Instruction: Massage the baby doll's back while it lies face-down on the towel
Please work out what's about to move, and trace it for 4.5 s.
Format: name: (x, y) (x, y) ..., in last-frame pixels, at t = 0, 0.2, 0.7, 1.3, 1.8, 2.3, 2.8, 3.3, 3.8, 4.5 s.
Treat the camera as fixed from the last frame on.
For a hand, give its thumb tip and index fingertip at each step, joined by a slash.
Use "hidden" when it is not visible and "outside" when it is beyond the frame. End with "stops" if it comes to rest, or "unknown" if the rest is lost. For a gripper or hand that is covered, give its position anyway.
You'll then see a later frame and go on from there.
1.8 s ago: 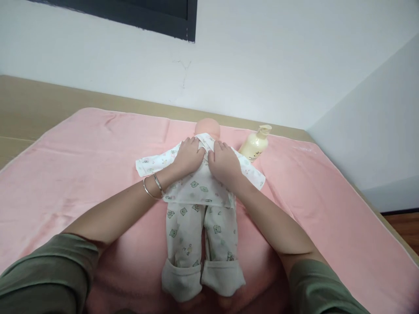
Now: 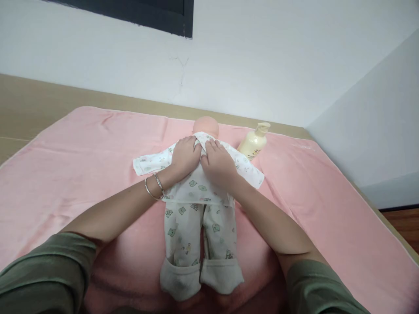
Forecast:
left hand: (197, 144)/(200, 147) (204, 151)/(208, 145) (200, 147)/(202, 146) (198, 144)/(199, 146) (195, 142)/(198, 146) (199, 142)/(198, 144) (201, 148)/(203, 143) (204, 150)/(204, 146) (202, 150)/(203, 144) (204, 154)/(205, 147)
right hand: (204, 153)/(205, 141) (213, 141)/(213, 140) (211, 144)/(211, 143) (210, 146)/(212, 140) (204, 155)/(208, 140) (208, 147)/(211, 137) (209, 149)/(213, 140) (215, 141)/(216, 139) (211, 146)/(213, 139) (210, 145)/(214, 133)

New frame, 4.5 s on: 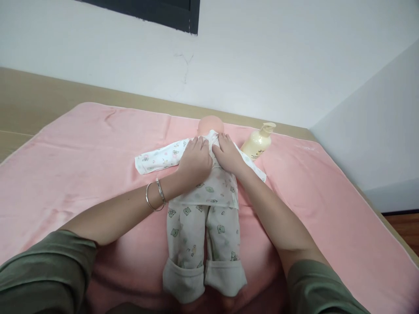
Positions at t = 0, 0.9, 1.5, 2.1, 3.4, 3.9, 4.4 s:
left hand: (207, 153)/(208, 146) (202, 145)/(204, 147) (202, 145)/(203, 134) (201, 146)/(204, 145) (201, 146)/(203, 138) (221, 131)/(225, 122) (244, 108)/(265, 110)
right hand: (214, 144)/(218, 132) (212, 145)/(215, 132) (212, 148)/(210, 133) (209, 151)/(211, 138) (205, 152)/(201, 142) (275, 114)/(285, 89) (252, 116)/(251, 111)

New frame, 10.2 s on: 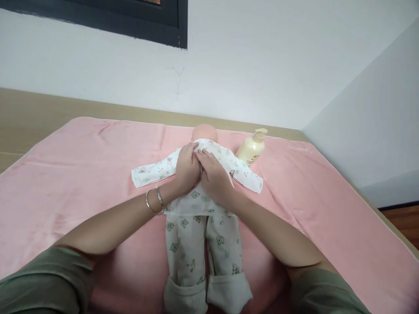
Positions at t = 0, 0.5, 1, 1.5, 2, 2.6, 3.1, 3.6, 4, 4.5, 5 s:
left hand: (195, 151)/(199, 143) (196, 155)/(202, 149) (196, 156)/(201, 148) (197, 156)/(202, 147) (198, 151)/(198, 144) (200, 153)/(199, 154) (199, 154)/(198, 159) (198, 152)/(196, 155) (200, 155)/(199, 155) (203, 158)/(204, 157) (202, 155)/(201, 154)
right hand: (203, 164)/(193, 150) (202, 168)/(198, 152) (202, 166)/(199, 150) (204, 164)/(202, 150) (209, 156)/(210, 154) (208, 158)/(212, 155) (211, 158)/(213, 156) (209, 151)/(208, 148) (209, 156)/(209, 154) (209, 151)/(211, 153) (208, 150)/(210, 149)

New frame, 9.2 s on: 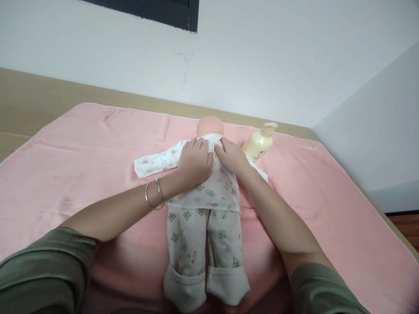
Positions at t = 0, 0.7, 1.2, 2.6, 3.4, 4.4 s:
left hand: (208, 150)/(208, 147) (212, 155)/(210, 150) (205, 144)/(202, 147) (205, 150)/(202, 154) (203, 157)/(200, 162) (204, 145)/(202, 151)
right hand: (216, 144)/(215, 146) (219, 141)/(218, 145) (215, 146)/(212, 147) (213, 150)/(213, 147) (214, 148)/(217, 145) (213, 152)/(213, 150)

